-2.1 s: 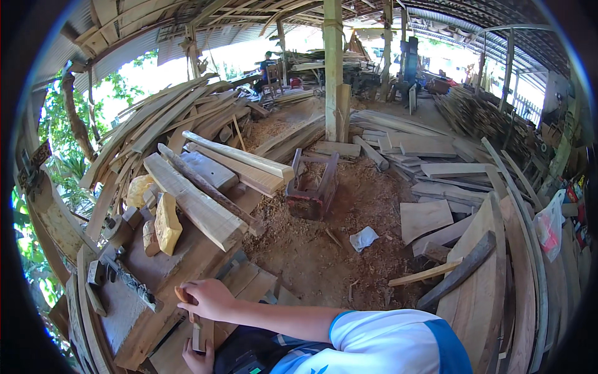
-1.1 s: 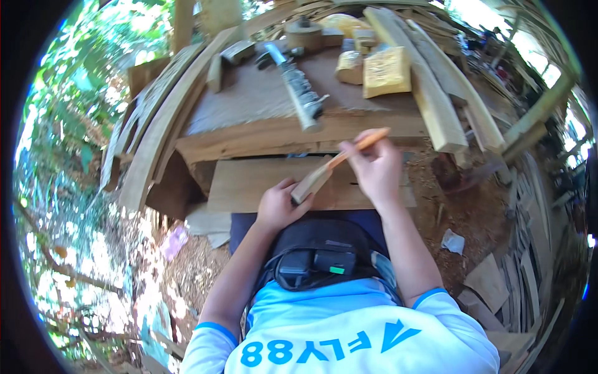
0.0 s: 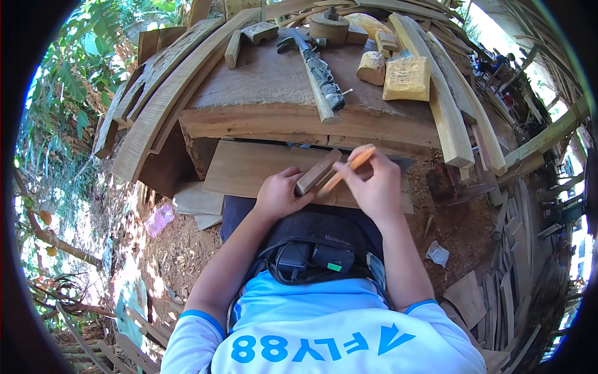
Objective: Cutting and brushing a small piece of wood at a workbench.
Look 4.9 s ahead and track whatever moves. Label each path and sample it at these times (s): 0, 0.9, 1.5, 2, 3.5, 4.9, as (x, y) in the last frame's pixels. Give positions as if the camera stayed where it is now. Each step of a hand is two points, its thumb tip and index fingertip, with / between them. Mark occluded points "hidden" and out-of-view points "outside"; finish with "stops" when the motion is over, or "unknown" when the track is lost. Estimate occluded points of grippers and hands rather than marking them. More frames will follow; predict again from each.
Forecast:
paintbrush with orange handle: (342, 173) (342, 168) (353, 154) (359, 163) (359, 167) (354, 179)
small wooden block: (318, 172) (314, 172) (318, 175) (324, 182) (326, 181) (313, 170)
left hand: (311, 194)/(306, 180) (312, 191)/(308, 180) (310, 192)/(312, 176) (302, 193)/(315, 169) (303, 194)/(314, 170) (309, 197)/(301, 175)
right hand: (342, 164)/(356, 161) (341, 161)/(349, 157) (344, 156)/(357, 151) (358, 158)/(370, 158) (370, 158)/(380, 162) (356, 178)/(364, 175)

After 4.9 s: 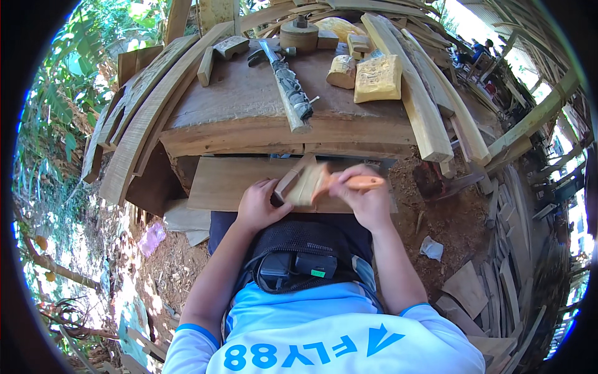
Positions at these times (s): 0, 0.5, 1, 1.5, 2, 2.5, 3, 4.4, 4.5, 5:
paintbrush with orange handle: (332, 184) (341, 182) (332, 182) (312, 191) (347, 157) (328, 174) (326, 173) (328, 173) (317, 181) (320, 183)
small wooden block: (292, 179) (295, 178) (283, 188) (296, 171) (299, 181) (288, 183) (283, 181) (283, 182) (272, 184) (275, 184)
left hand: (291, 206)/(282, 185) (296, 205)/(289, 179) (282, 202)/(278, 188) (290, 206)/(285, 187) (287, 203)/(286, 188) (287, 201)/(283, 187) (282, 197)/(277, 182) (285, 195)/(277, 181) (277, 193)/(269, 179) (278, 190)/(265, 177)
right hand: (333, 183)/(342, 180) (344, 183)/(350, 183) (331, 183)/(336, 182) (309, 186)/(314, 186) (342, 151)/(352, 157) (327, 159)/(332, 156) (321, 168)/(330, 169) (324, 173)/(331, 171) (311, 184)/(318, 179) (320, 187)/(323, 184)

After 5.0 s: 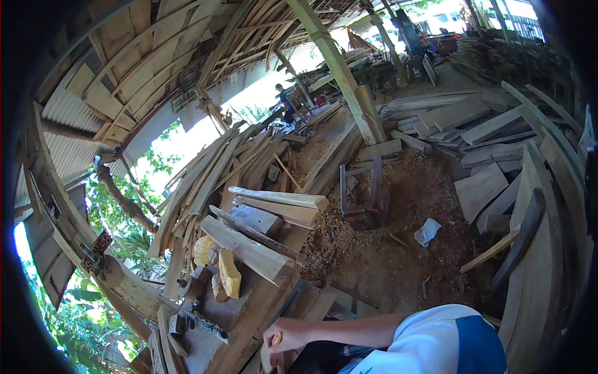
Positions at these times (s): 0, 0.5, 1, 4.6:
paintbrush with orange handle: (271, 347) (274, 352) (274, 339) (204, 323)
small wooden block: (275, 362) (278, 366) (271, 356) (264, 353)
left hand: (279, 363)/(268, 364) (281, 364)/(272, 363) (281, 362)/(276, 363) outside
right hand: (272, 349)/(274, 345) (274, 349)/(276, 345) (276, 343)/(278, 338) (218, 355)/(201, 353)

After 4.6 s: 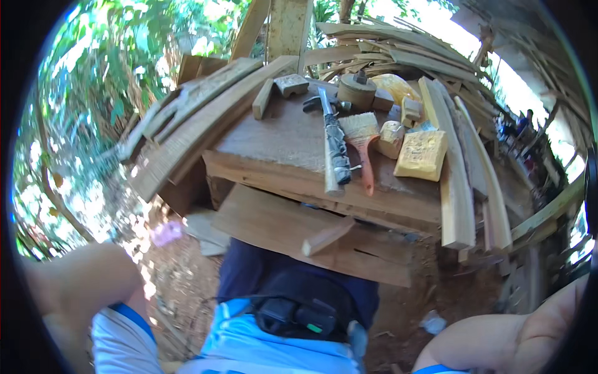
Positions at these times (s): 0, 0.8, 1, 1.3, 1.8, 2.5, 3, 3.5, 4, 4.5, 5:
small wooden block: (328, 237) (328, 237) (328, 237) (333, 235) (320, 239) (327, 233) (325, 229) (325, 226) (312, 227) stops
small saw with black wrapped handle: (335, 137) (335, 137) (335, 137) (334, 130) (346, 248) (348, 264) (347, 263) (359, 271) (341, 260) (336, 252) (343, 267)

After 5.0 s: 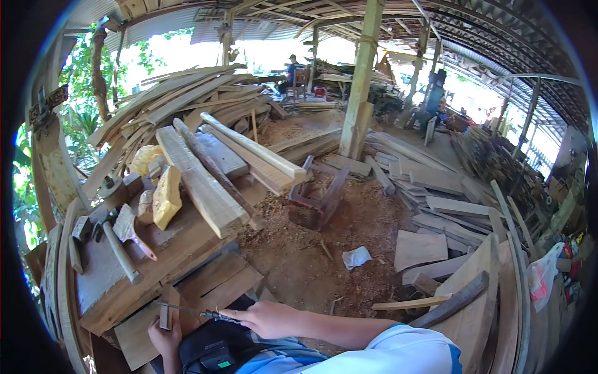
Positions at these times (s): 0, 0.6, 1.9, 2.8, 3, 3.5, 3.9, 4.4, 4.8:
small saw with black wrapped handle: (206, 314) (195, 314) (209, 310) (215, 313) (194, 308) (217, 311) (217, 311) (230, 313) (202, 290)
left hand: (173, 316)/(170, 325) (176, 316)/(172, 321) (181, 314)/(178, 319) stops
right hand: (243, 325)/(220, 309) (224, 323)/(202, 307) (248, 317)/(224, 305) (239, 320)/(214, 305) (232, 320)/(209, 306) (246, 322)/(223, 307) (245, 323)/(223, 309) (267, 323)/(246, 307) (244, 310)/(235, 290)

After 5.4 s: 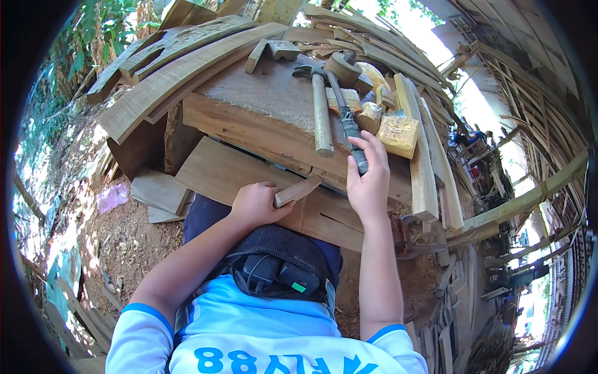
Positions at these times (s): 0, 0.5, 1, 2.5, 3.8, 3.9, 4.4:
paintbrush with orange handle: (344, 103) (344, 103) (344, 114) (329, 222) (348, 198) (339, 213) (333, 212)
small wooden block: (297, 192) (293, 193) (298, 191) (300, 199) (297, 204) (292, 209) (285, 210)
small saw with black wrapped handle: (347, 118) (317, 96) (312, 112) stops
claw hammer with wooden handle: (320, 108) (300, 95) stops
left hand: (290, 206)/(279, 199) (292, 205)/(281, 199) (292, 205)/(279, 200) (289, 214)/(270, 207) (290, 216)/(289, 199) (286, 216)/(289, 201) (274, 209)/(298, 197)
right hand: (352, 156)/(352, 136) (297, 130)/(292, 113) (356, 127)/(359, 114) (330, 220)/(331, 216) (354, 199)/(350, 198) (344, 208)/(339, 206) (348, 196)/(341, 200)

